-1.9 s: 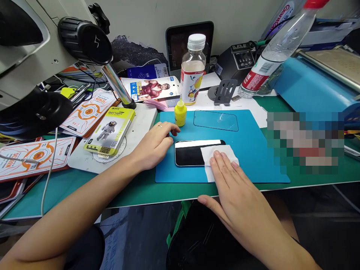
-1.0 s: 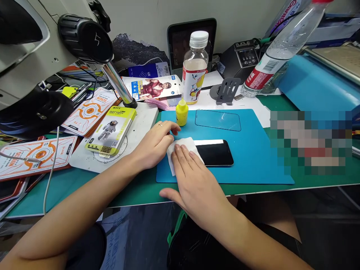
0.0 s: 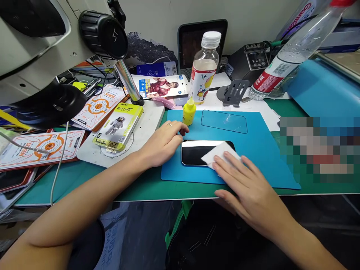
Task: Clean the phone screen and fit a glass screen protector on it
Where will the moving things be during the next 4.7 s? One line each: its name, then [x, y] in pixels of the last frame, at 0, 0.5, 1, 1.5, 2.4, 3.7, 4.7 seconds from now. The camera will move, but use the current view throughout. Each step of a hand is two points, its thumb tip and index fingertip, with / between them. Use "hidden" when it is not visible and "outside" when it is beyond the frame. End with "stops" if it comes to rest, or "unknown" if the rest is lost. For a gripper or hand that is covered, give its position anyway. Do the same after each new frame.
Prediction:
white cleaning wipe: [220, 156] [187, 152] [202, 141] [250, 135] [254, 141] stops
black-rimmed glass screen protector: [224, 121] [224, 121] [224, 121] [224, 121] [227, 113] [211, 135] [212, 143]
left hand: [179, 135]/[188, 136] [178, 133]/[186, 133] [176, 130]/[185, 130] [179, 131]/[187, 131] [191, 136]/[189, 132] [194, 152]/[197, 123] [194, 153]/[200, 124]
right hand: [217, 188]/[210, 163] [179, 184]/[179, 156] [204, 147]/[198, 149] [243, 120]/[243, 111] [221, 125]/[220, 104] [269, 141]/[255, 130] [248, 146]/[240, 145]

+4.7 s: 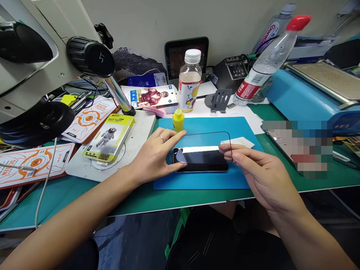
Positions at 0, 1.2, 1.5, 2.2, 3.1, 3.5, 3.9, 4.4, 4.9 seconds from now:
black-rimmed glass screen protector: [200, 149] [203, 158] [208, 155] [204, 156] [201, 158] stops
left hand: [184, 160]/[187, 131] [189, 175]/[191, 144] [188, 170]/[189, 139] [188, 172]/[184, 145] [184, 176]/[181, 147] [184, 176]/[182, 148] [175, 158]/[180, 147] [184, 171]/[180, 148] [184, 170]/[181, 149]
right hand: [231, 151]/[224, 150] [220, 171]/[219, 138] [226, 167]/[229, 135] [222, 165]/[222, 134] [218, 167]/[217, 142] [218, 168]/[215, 143] stops

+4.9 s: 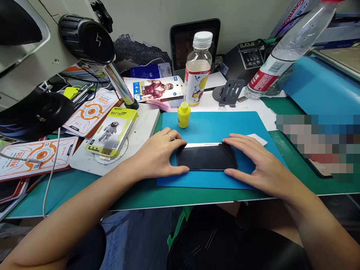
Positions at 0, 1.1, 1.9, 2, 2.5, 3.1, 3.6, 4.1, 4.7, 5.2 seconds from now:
left hand: [189, 168]/[186, 145] [188, 169]/[184, 148] [183, 156]/[185, 148] [183, 156]/[185, 147] [176, 147]/[185, 147] [183, 158]/[185, 147] [182, 149]/[185, 147] [184, 163]/[185, 148] [183, 148]/[184, 148] [183, 146]/[184, 148]

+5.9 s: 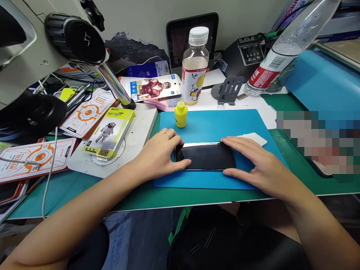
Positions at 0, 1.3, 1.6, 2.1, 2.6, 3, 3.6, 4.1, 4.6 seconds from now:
left hand: [190, 161]/[180, 150] [191, 158]/[182, 149] [195, 168]/[181, 150] [187, 152]/[183, 148] [185, 164]/[184, 146] [183, 159]/[184, 147] [185, 165]/[184, 147] [186, 174]/[185, 148] [188, 165]/[185, 148]

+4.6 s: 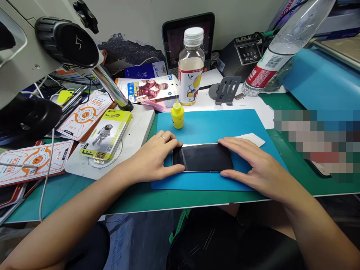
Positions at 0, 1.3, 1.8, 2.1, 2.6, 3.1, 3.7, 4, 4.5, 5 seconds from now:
left hand: [185, 167]/[182, 150] [182, 146]/[180, 150] [189, 165]/[182, 151] [189, 164]/[181, 150] [181, 146]/[181, 148] [186, 169]/[184, 150] [195, 173]/[187, 149] [194, 168]/[187, 155] [193, 178]/[188, 139] [183, 171]/[184, 146]

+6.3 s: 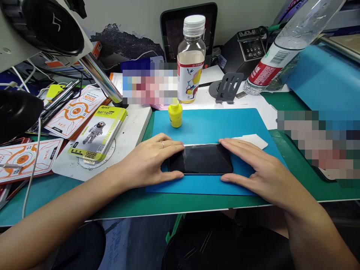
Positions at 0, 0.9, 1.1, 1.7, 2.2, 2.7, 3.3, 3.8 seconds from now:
white cleaning wipe: [254, 141] [254, 141] [254, 141] [254, 141] [243, 143] [202, 154] [197, 166] [216, 160]
left hand: [181, 172]/[186, 148] [169, 173]/[176, 144] [171, 176]/[177, 145] [175, 175]/[177, 146] stops
right hand: [222, 173]/[221, 142] [223, 171]/[220, 142] [223, 170]/[220, 142] [229, 162]/[224, 139] [242, 142]/[238, 140] [209, 162]/[200, 157] [191, 188]/[191, 168] [210, 183]/[211, 162]

